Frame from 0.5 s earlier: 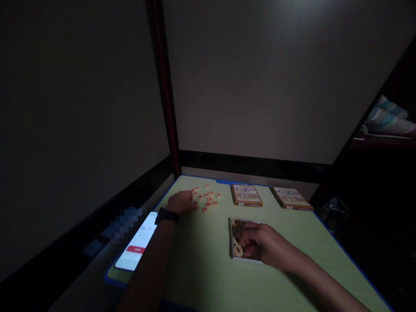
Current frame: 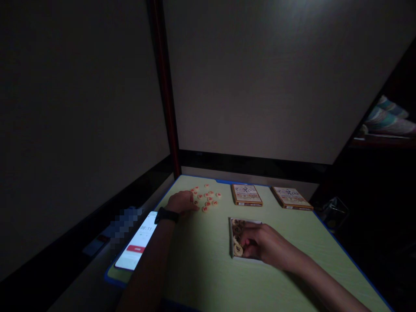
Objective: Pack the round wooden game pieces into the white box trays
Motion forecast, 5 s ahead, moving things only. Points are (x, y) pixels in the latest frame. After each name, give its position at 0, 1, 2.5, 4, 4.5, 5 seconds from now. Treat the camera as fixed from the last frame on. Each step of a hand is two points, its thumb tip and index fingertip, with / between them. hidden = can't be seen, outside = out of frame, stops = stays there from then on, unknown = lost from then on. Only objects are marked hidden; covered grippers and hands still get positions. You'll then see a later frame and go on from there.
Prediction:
round wooden piece with black character: hidden hidden hidden (251, 222) (256, 255) (251, 254)
left hand: (197, 209)/(191, 203) (185, 196)/(186, 194) (197, 202)/(200, 204) (248, 227)/(254, 222) (241, 217)/(245, 209) (239, 217)/(241, 209)
right hand: (248, 253)/(244, 254) (248, 244)/(248, 247) (247, 232)/(247, 237) (250, 223)/(249, 219) (261, 251)/(253, 251) (257, 251)/(252, 250)

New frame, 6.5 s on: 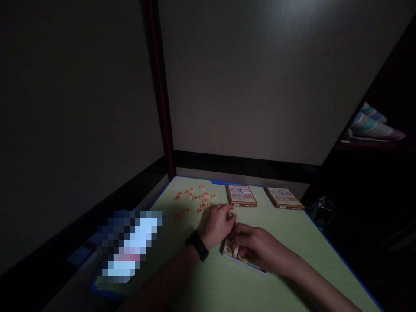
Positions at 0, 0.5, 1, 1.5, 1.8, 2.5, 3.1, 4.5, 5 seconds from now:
round wooden piece with black character: (231, 214) (230, 213) (230, 213) (230, 213) (229, 214) (241, 217) (245, 249) (242, 256) (242, 256)
left hand: (232, 216)/(235, 211) (232, 216)/(234, 210) (232, 215)/(234, 211) (232, 216)/(234, 211) (232, 216)/(233, 210) (240, 221)/(245, 212) (232, 222)/(225, 229) (230, 238)/(222, 251) (228, 236)/(221, 250)
right hand: (244, 252)/(232, 257) (238, 249)/(231, 251) (232, 247)/(229, 253) (241, 247)/(237, 251) (258, 259)/(249, 259) (247, 217)/(247, 217) (239, 248)/(248, 243) (251, 255)/(252, 247) (252, 239)/(250, 238)

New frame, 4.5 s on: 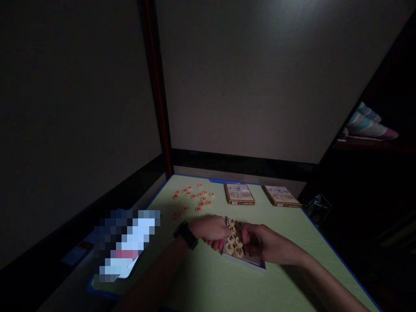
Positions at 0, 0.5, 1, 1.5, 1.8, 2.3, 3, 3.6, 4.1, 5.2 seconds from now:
bunch of red-marked wooden pieces: (196, 199) (196, 199) (196, 199) (196, 199) (196, 199) (196, 199) (196, 199) (200, 199) (208, 203) (207, 210)
left hand: (228, 235)/(221, 249) (226, 234)/(220, 248) (226, 232)/(220, 245) (224, 223)/(220, 236) (195, 191)/(198, 196) (177, 215)/(178, 213) (197, 212)/(201, 204) (190, 189)/(187, 183) (209, 197)/(209, 189) (190, 190)/(196, 188)
right hand: (249, 252)/(250, 244) (250, 237)/(248, 236) (247, 237)/(245, 236) (249, 236)/(247, 236) (252, 221)/(247, 220) (251, 216)/(247, 216) (248, 220)/(240, 215) (249, 221)/(240, 218) (249, 221)/(240, 218) (219, 194)/(215, 193)

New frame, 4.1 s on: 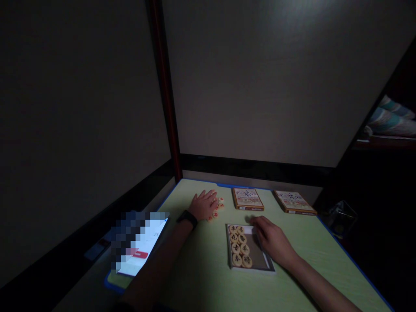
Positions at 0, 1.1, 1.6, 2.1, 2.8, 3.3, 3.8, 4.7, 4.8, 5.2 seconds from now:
round wooden piece with red character: hidden hidden hidden (215, 199) (253, 230) (248, 234) (246, 232) (246, 233) hidden hidden
round wooden piece with red character: hidden hidden hidden hidden (220, 204) (223, 206) (225, 209) (229, 211) (233, 212) (245, 223)
left hand: (217, 202)/(216, 193) (197, 195)/(204, 192) (200, 202)/(203, 204) (212, 193)/(218, 200) (225, 204)/(224, 205) (228, 206)/(225, 205) (233, 213)/(225, 210) (235, 219)/(230, 210) (234, 219)/(233, 211) (243, 229)/(243, 218)
right hand: (258, 228)/(249, 225) (227, 198)/(222, 197) (219, 202)/(216, 205) (218, 202)/(212, 195) (258, 235)/(248, 234) (257, 239)/(244, 236) (253, 237)/(247, 233) (251, 232)/(246, 229) (247, 225)/(244, 225) (244, 220)/(250, 230)

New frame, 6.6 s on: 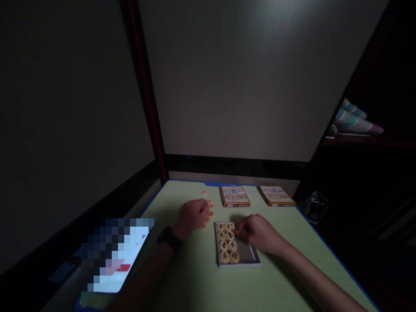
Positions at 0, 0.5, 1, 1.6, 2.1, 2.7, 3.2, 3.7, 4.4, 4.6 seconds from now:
left hand: (205, 205)/(207, 212) (189, 197)/(192, 199) (186, 202)/(191, 205) (185, 202)/(190, 202) (189, 208)/(192, 210) (191, 202)/(197, 199) (199, 205)/(203, 207) (198, 205)/(201, 210) (194, 207)/(200, 209) (194, 196)/(199, 195)
right hand: (238, 232)/(239, 239) (240, 234)/(240, 242) (242, 221)/(240, 228) (246, 225)/(242, 232) (245, 223)/(243, 232) (241, 217)/(242, 226) (238, 208)/(235, 212) (208, 202)/(206, 201) (201, 196)/(202, 195) (203, 193)/(201, 194)

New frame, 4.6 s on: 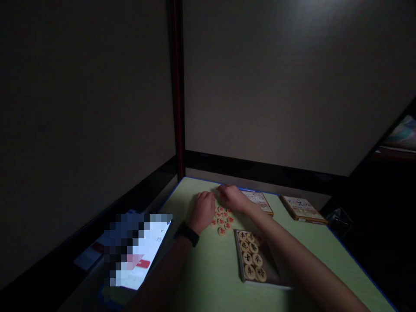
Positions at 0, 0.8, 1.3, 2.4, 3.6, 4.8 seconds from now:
round wooden piece with red character: (219, 191) (270, 242) (266, 250) hidden hidden hidden
round wooden piece with red character: hidden (242, 216) (240, 218) (244, 223) (264, 240) hidden
left hand: (213, 198)/(218, 197) (245, 214)/(245, 217) (243, 214)/(242, 218) (248, 220)/(245, 223) (241, 215)/(238, 211) (211, 210)/(215, 205)
right hand: (222, 195)/(219, 195) (265, 247)/(269, 245) (267, 250)/(268, 251) (268, 241)/(268, 244) (269, 246)/(264, 240) (276, 249)/(264, 233)

